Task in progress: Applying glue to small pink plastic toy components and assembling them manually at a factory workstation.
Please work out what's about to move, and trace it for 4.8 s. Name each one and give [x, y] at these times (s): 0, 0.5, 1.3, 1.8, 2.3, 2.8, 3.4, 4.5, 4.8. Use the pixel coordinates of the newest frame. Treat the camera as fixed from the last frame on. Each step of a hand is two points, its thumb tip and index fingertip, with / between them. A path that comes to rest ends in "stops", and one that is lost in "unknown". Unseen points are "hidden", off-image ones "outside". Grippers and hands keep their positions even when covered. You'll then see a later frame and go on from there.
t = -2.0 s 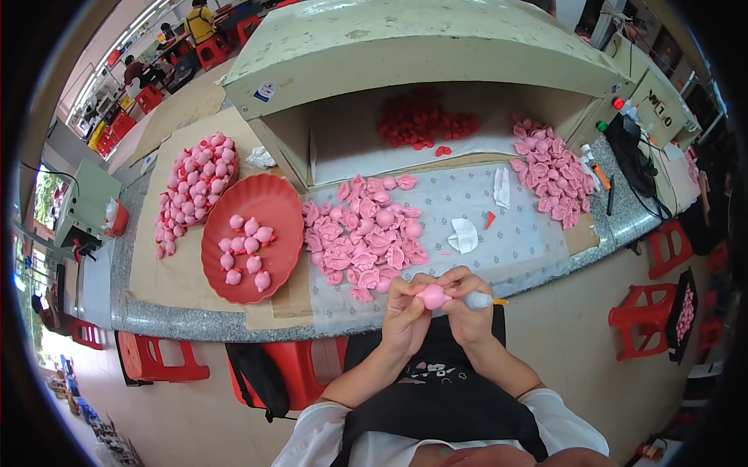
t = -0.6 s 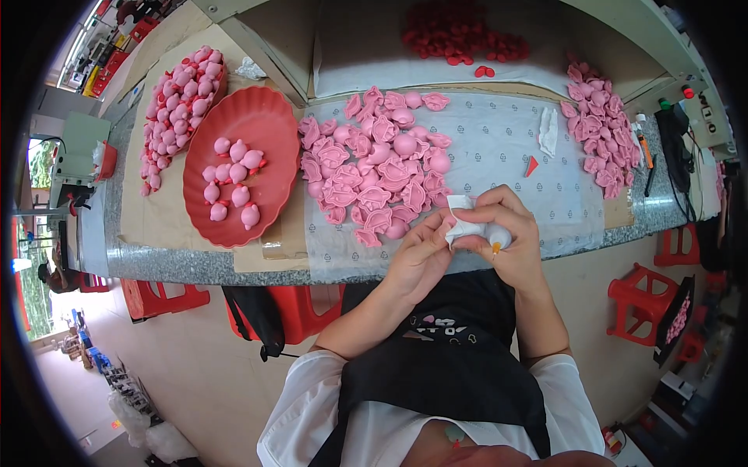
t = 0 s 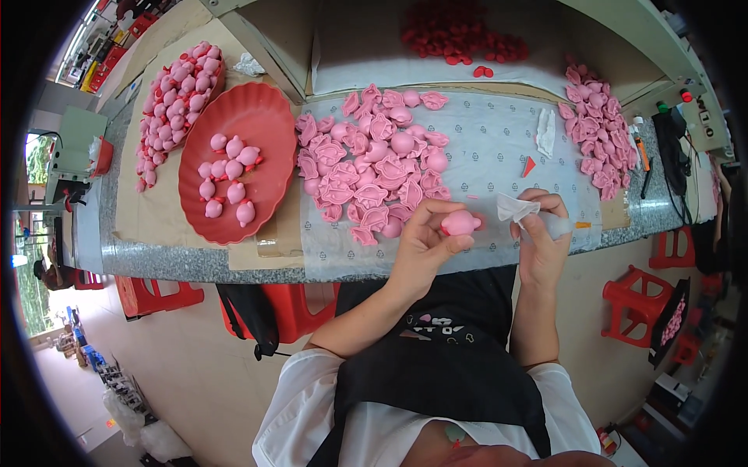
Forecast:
glue bottle with orange nozzle: [557, 226] [483, 280] [538, 251] [519, 255] [524, 259] [520, 262] [540, 232] [512, 229] [507, 238]
round pink toy with red feet: [460, 223] [454, 242] [461, 230] [468, 235] [475, 251] [471, 252] [455, 236] [466, 233] [463, 237]
folded white tissue: [514, 209] [471, 224] [512, 215] [515, 202] [515, 202] [515, 202] [505, 214] [481, 195] [481, 195]
left hand: [465, 233]/[466, 211] [465, 243]/[463, 218] [470, 244]/[464, 217] [461, 251]/[460, 224] [467, 263]/[463, 249] [461, 265]/[459, 248] [468, 256]/[458, 222] [470, 256]/[471, 216] [467, 254]/[473, 214]
right hand: [524, 215]/[532, 207] [456, 247]/[473, 239] [504, 229]/[519, 223] [472, 253]/[489, 234] [493, 263]/[499, 251] [484, 266]/[495, 255] [514, 226]/[521, 214] [483, 237]/[475, 218] [477, 240]/[477, 226]

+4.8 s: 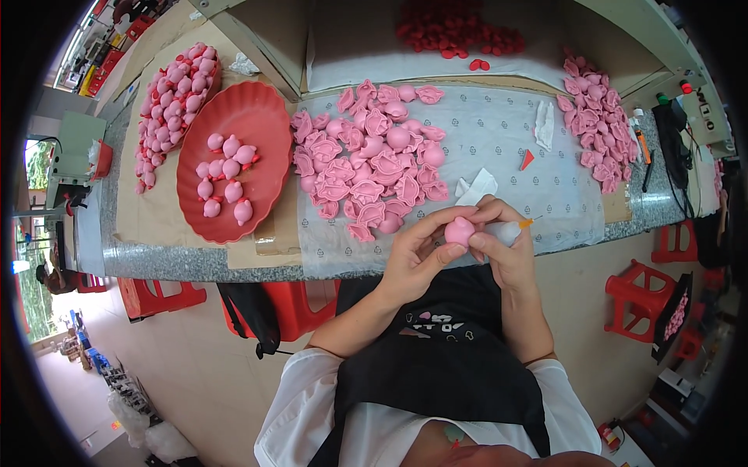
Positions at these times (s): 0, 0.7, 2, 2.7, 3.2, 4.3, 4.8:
glue bottle with orange nozzle: [505, 232] [504, 261] [490, 71] [541, 206] [524, 219] [507, 229] [515, 221]
round pink toy with red feet: [459, 232] [469, 246] [259, 186] stops
red plastic feet piece: [479, 65] [479, 65] [478, 63] [520, 191] [495, 199] [480, 218] [481, 229]
pink plastic half shell: hidden hidden hidden [462, 147] [457, 196] [464, 221] [475, 219]
left hand: [463, 249]/[470, 208] [474, 263]/[471, 226] [362, 133]/[360, 99] [467, 157]/[468, 133] [461, 206]/[454, 185] [467, 222]/[469, 207] [465, 224]/[470, 198]
right hand: [474, 235]/[473, 221] [465, 262]/[473, 231] [492, 79]/[488, 64] [503, 201]/[515, 191] [490, 207]/[495, 196] [472, 229]/[474, 206] [478, 229]/[485, 214]

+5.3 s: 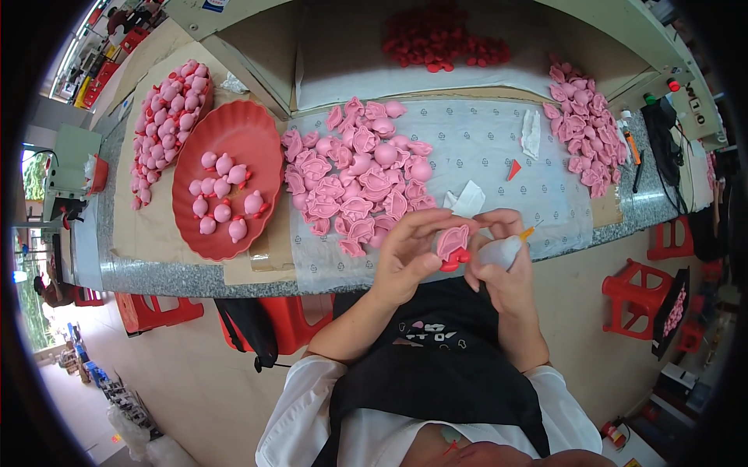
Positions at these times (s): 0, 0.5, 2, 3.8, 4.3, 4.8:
glue bottle with orange nozzle: [500, 252] [574, 275] [524, 311] [530, 305] [543, 300] [542, 299]
red plastic feet piece: [456, 259] [460, 259] hidden [466, 268] stops
pink plastic half shell: [452, 241] [466, 242] hidden [472, 252] stops
left hand: [442, 263]/[455, 222] [437, 241]/[471, 218] unknown
right hand: [479, 261]/[488, 229] [563, 288]/[578, 252] [488, 331]/[540, 304] [490, 314]/[545, 298] [510, 309]/[559, 292] [507, 312]/[556, 292]

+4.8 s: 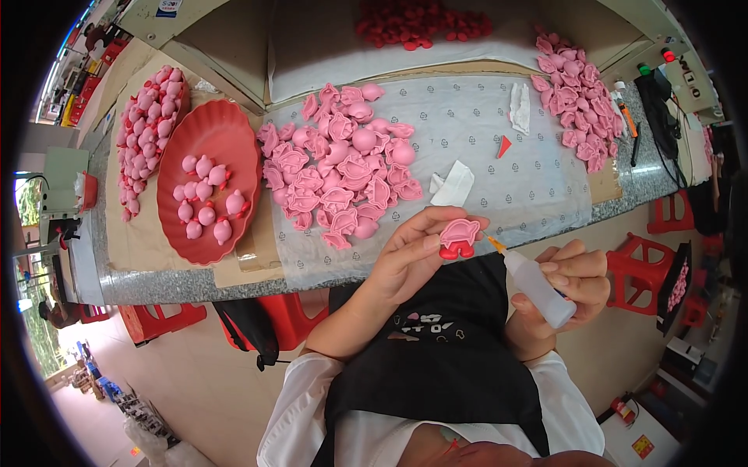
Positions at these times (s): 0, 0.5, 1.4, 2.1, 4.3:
glue bottle with orange nozzle: [538, 287] [526, 288] [534, 290] [531, 287] [517, 298]
right hand: [499, 303]/[553, 279] [487, 304]/[541, 281] [497, 304]/[551, 279] [500, 305]/[552, 278] [475, 316]/[533, 290]

